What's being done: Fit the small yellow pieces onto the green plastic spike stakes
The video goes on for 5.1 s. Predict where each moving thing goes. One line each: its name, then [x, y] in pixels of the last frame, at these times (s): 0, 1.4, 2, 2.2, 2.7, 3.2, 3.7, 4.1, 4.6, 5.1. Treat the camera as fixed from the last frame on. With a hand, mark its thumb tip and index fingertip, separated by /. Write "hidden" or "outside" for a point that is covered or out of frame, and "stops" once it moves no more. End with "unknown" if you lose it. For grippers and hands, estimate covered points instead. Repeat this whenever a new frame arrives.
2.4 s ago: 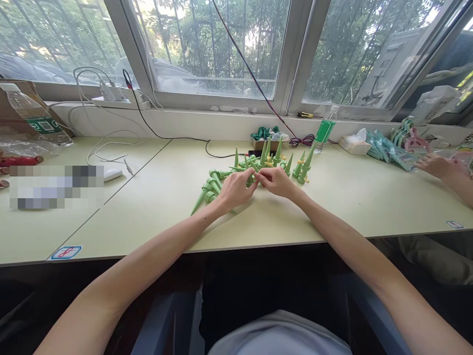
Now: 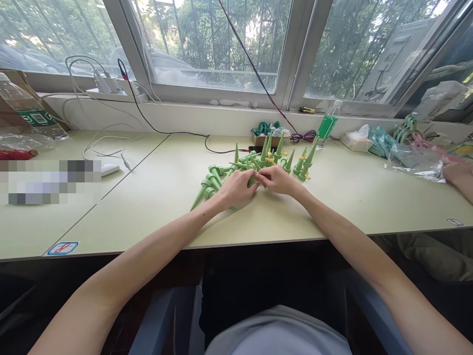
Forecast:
right hand: [256, 176]/[266, 186] [253, 172]/[264, 183] [253, 172]/[265, 185] [252, 173]/[262, 183] [255, 174]/[258, 180] [254, 174]/[258, 180] [253, 171]/[268, 182] [254, 175]/[265, 184] stops

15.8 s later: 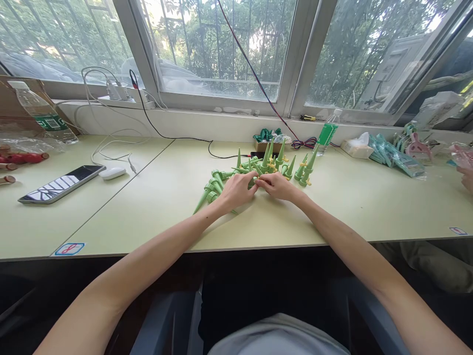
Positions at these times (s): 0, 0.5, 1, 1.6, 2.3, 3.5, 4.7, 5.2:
left hand: [257, 184]/[259, 179] [258, 183]/[260, 181] [259, 184]/[260, 182] [258, 185]/[260, 182] [257, 188]/[261, 183] [259, 188]/[261, 185] [262, 189]/[261, 163] [258, 183]/[257, 163]

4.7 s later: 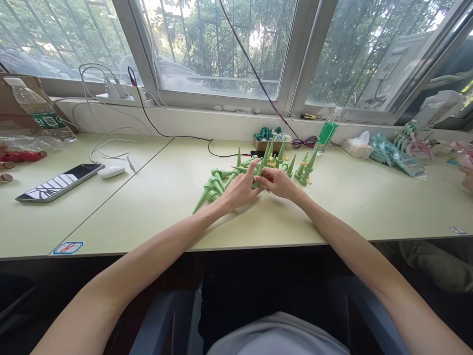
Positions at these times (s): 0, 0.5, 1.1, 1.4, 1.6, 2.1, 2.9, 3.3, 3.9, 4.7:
left hand: [262, 188]/[261, 162] [258, 182]/[257, 162] [260, 184]/[259, 164] [260, 185]/[259, 165] [258, 187]/[260, 166] [260, 187]/[260, 166] [260, 186]/[260, 165] [253, 188]/[260, 171] [256, 187]/[255, 179] [260, 185]/[254, 178]

